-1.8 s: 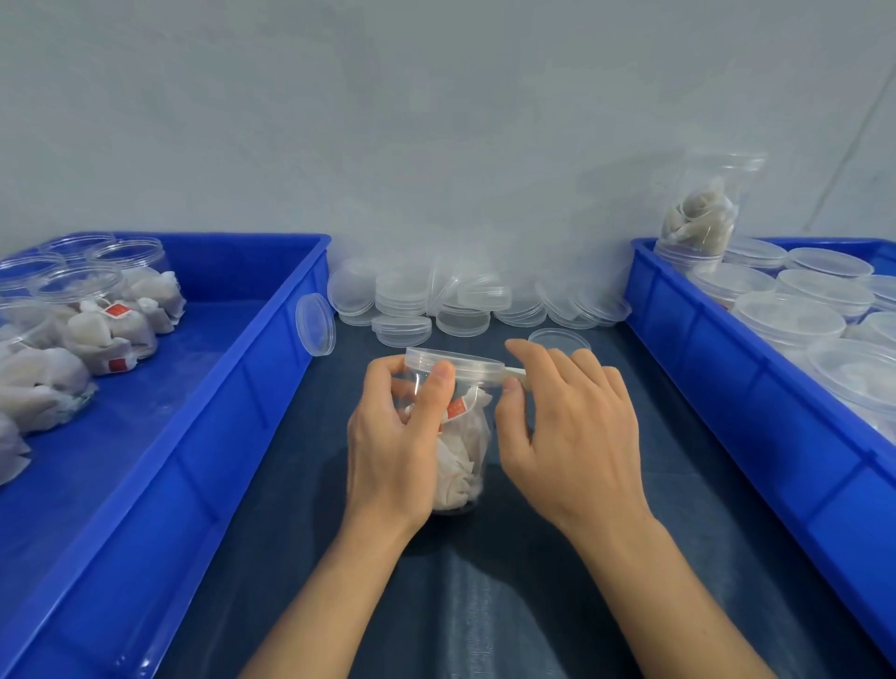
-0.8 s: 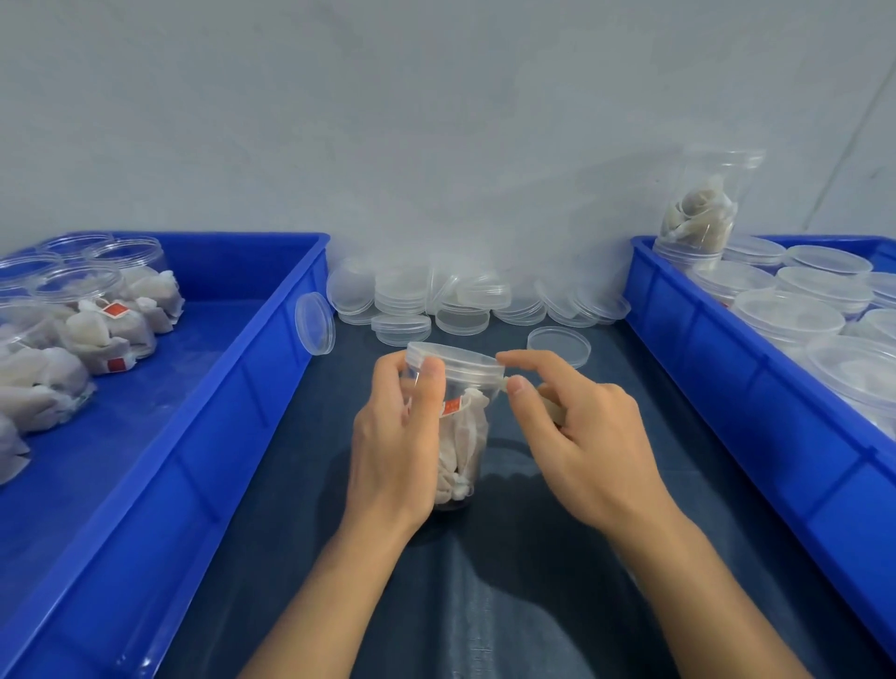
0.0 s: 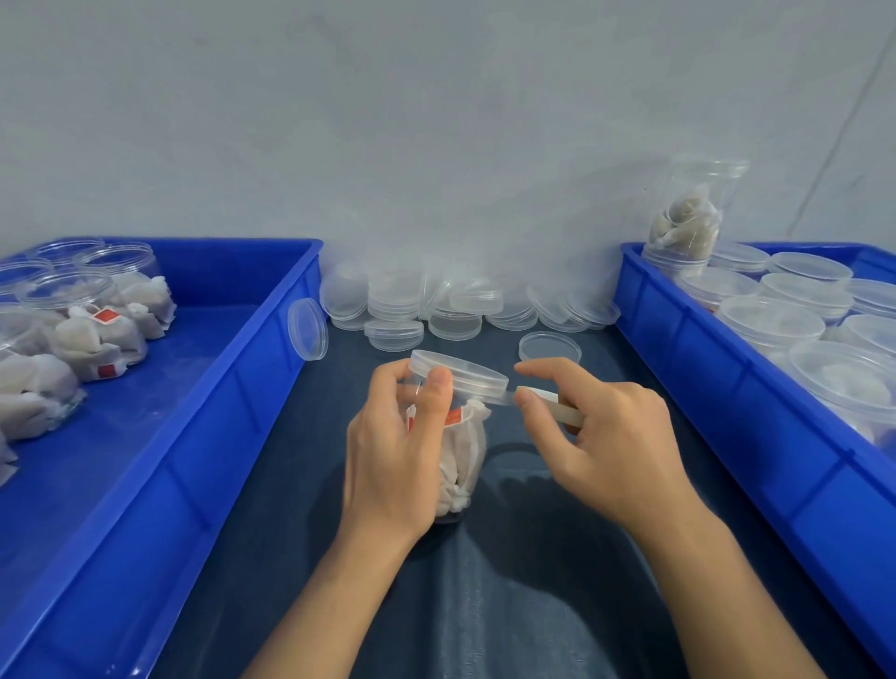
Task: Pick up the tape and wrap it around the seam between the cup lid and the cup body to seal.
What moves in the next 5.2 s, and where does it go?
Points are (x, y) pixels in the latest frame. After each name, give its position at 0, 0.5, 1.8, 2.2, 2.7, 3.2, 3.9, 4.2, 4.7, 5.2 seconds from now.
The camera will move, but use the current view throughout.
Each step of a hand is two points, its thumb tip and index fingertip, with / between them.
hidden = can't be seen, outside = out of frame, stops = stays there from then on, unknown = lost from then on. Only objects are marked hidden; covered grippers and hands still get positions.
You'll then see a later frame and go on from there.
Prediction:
clear lidded cup of tea bags: (451, 434) (457, 446) (464, 425) (470, 430) (460, 425) (441, 429) (444, 438) (443, 437) (432, 424) (425, 424)
roll of clear tape: (556, 410) (552, 417) (562, 406) (563, 407) (538, 406) (541, 418) (542, 418) (535, 417) (522, 421) (520, 412)
left hand: (440, 366)/(439, 379) (416, 366)/(449, 385) (505, 424)/(436, 344) (504, 420)/(449, 353) (483, 399)/(440, 354) (456, 376)/(416, 362) (415, 358)/(423, 379) (411, 362)/(421, 378) (479, 387)/(413, 341) (446, 375)/(401, 337)
right hand: (529, 393)/(518, 375) (518, 385)/(501, 368) (535, 383)/(518, 366) (537, 383)/(514, 363) (518, 383)/(509, 383) (509, 392)/(490, 366) (518, 403)/(490, 379) (508, 401)/(489, 380) (495, 402)/(482, 377) (506, 399)/(486, 380)

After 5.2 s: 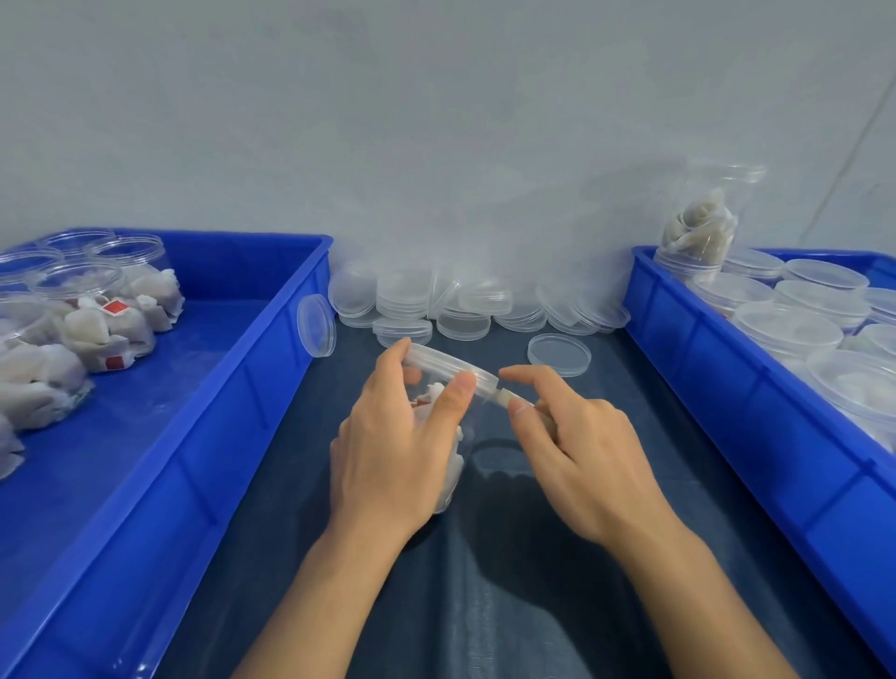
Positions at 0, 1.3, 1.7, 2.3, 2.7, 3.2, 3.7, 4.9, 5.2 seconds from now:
clear lidded cup of tea bags: (437, 424) (450, 429) (449, 429) (450, 431) (463, 440) (456, 432) (445, 430) (469, 443) (466, 432)
roll of clear tape: (533, 414) (542, 418) (529, 411) (536, 405) (550, 408) (540, 416) (538, 410) (556, 417) (554, 419)
left hand: (461, 375)/(414, 336) (460, 371)/(438, 341) (489, 384)/(433, 345) (480, 381)/(432, 347) (480, 380)/(440, 349) (468, 378)/(429, 348) (476, 380)/(417, 342) (475, 384)/(439, 348) (492, 387)/(448, 343)
right hand: (520, 401)/(499, 381) (519, 401)/(504, 387) (536, 401)/(498, 369) (535, 394)/(506, 360) (535, 389)/(504, 361) (518, 392)/(499, 372) (518, 401)/(499, 365) (523, 397)/(510, 376) (518, 401)/(511, 380)

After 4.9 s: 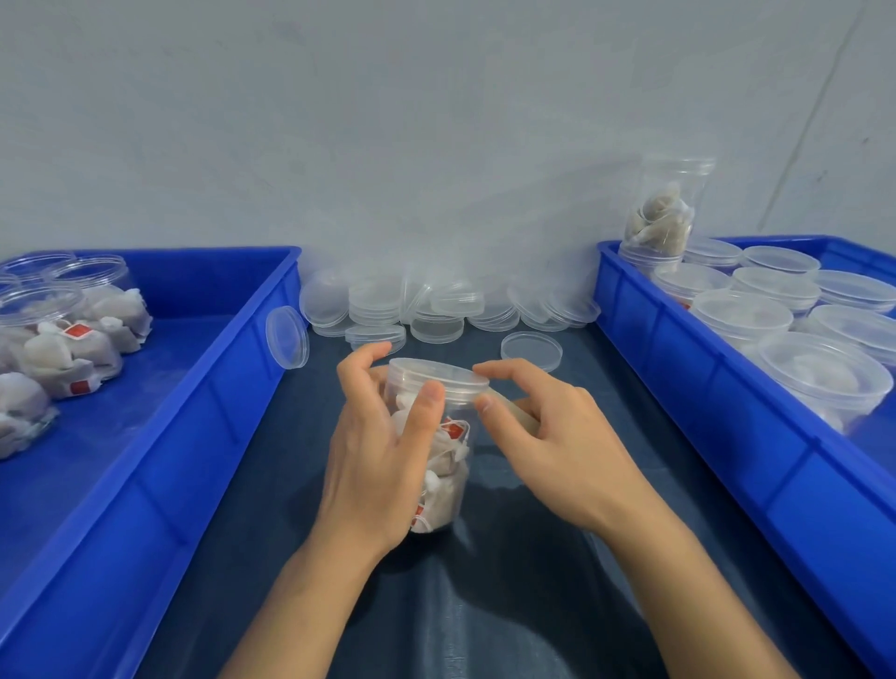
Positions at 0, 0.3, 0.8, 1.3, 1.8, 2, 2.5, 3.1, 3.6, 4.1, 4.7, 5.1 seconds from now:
left hand: (434, 387)/(400, 354) (450, 389)/(409, 348) (425, 378)/(396, 350) (429, 383)/(407, 360) (443, 387)/(407, 367) (448, 392)/(407, 369) (438, 383)/(390, 351) (423, 384)/(414, 369) (439, 391)/(420, 367) (434, 390)/(407, 328) (425, 381)/(406, 343) (410, 375)/(416, 360)
right hand: (485, 397)/(473, 376) (480, 401)/(475, 380) (494, 398)/(482, 373) (493, 395)/(484, 385) (488, 393)/(482, 407) (485, 393)/(478, 407) (494, 402)/(471, 390) (487, 404)/(476, 381) (487, 406)/(477, 384) (492, 409)/(466, 379) (505, 405)/(483, 376) (499, 396)/(482, 375)

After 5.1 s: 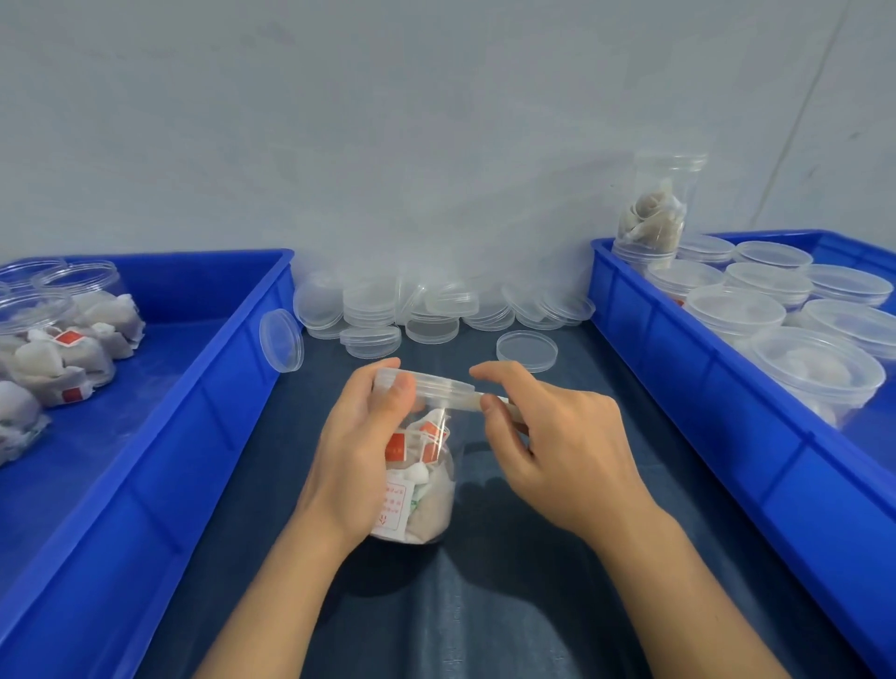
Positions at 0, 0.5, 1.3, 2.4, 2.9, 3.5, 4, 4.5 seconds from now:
left hand: (404, 377)/(410, 362) (394, 377)/(414, 368) (439, 384)/(386, 330) (449, 402)/(392, 343) (470, 407)/(393, 330) (489, 413)/(399, 346) (473, 416)/(406, 350) (479, 429)/(404, 342)
right hand: (493, 397)/(477, 376) (478, 401)/(470, 395) (486, 407)/(460, 380) (477, 405)/(521, 446) (485, 410)/(499, 455) (492, 408)/(535, 450) stops

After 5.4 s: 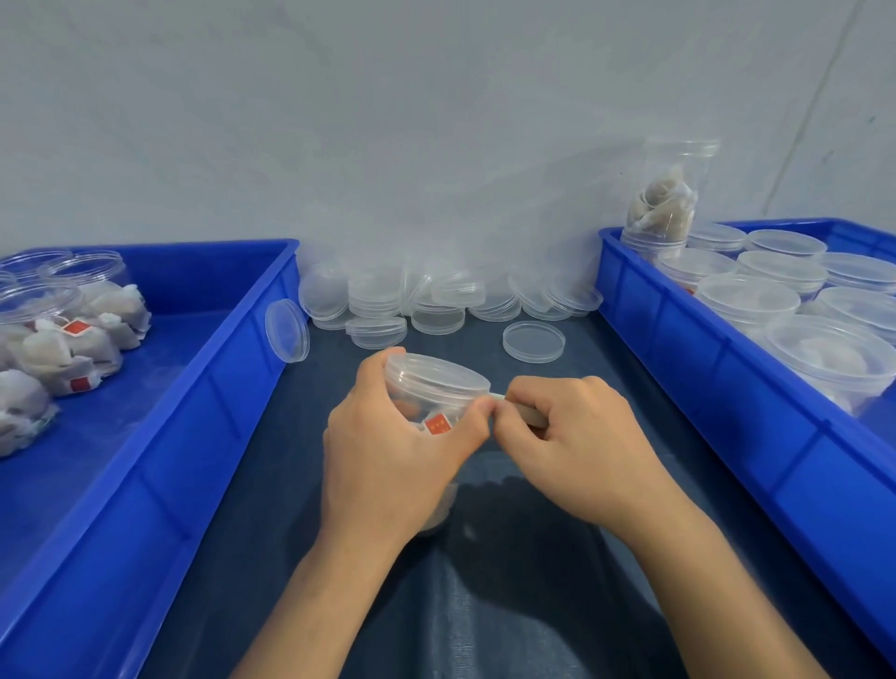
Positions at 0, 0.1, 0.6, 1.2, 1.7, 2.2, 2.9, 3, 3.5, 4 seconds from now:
clear lidded cup of tea bags: (426, 440) (427, 444) (396, 445) (443, 438) (441, 435) (449, 442) (452, 449) stops
roll of clear tape: (529, 413) (532, 412) (562, 382) (516, 420) (519, 433) stops
left hand: (492, 406)/(410, 348) (487, 401)/(416, 352) (388, 357)/(472, 393) (422, 369)/(428, 376) (440, 373)/(406, 349) (450, 380)/(425, 355) (452, 381)/(433, 360) (453, 383)/(434, 360) (462, 387)/(441, 358) (465, 388)/(433, 353)
right hand: (495, 403)/(541, 430) (498, 401)/(544, 429) (599, 358)/(643, 384) (493, 443)/(494, 447) (473, 387)/(473, 364) (486, 388)/(485, 385) (485, 399)/(489, 385) (487, 400)/(491, 389) (514, 400)/(508, 408) (509, 393)/(505, 413)

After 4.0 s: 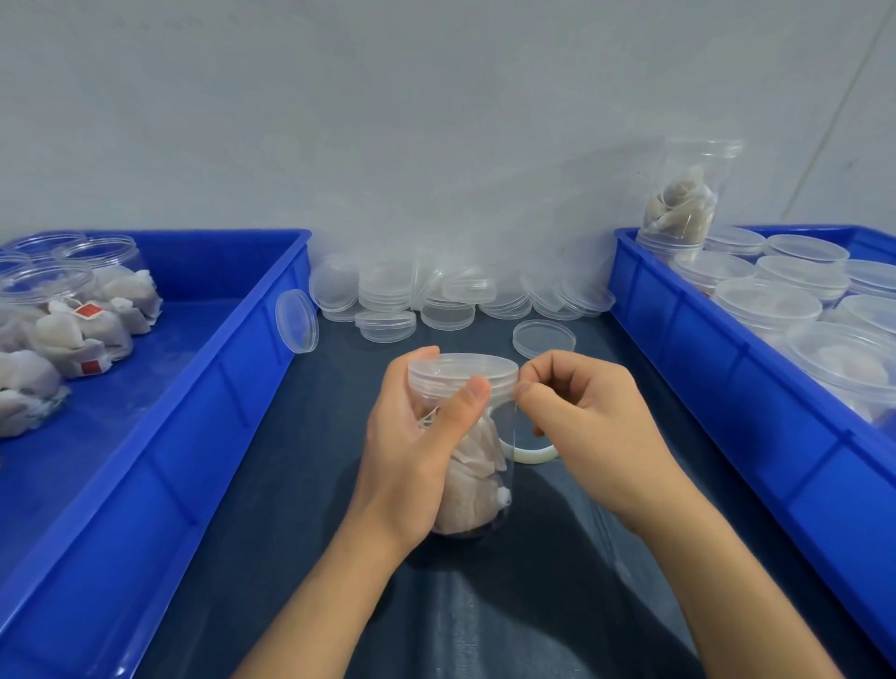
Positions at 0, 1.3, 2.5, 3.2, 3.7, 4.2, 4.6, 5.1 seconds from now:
clear lidded cup of tea bags: (465, 445) (467, 460) (468, 462) (471, 460) (475, 460) stops
left hand: (478, 384)/(445, 348) (447, 383)/(455, 373) (443, 387)/(456, 379) (451, 390)/(464, 391) (455, 395)/(463, 387) (455, 403)/(465, 385) stops
right hand: (521, 391)/(517, 412) (506, 380)/(493, 361) (519, 381)/(497, 360) (515, 381)/(496, 367) (516, 382)/(498, 367) (514, 387)/(497, 368) (517, 384)/(498, 362) (527, 393)/(500, 366)

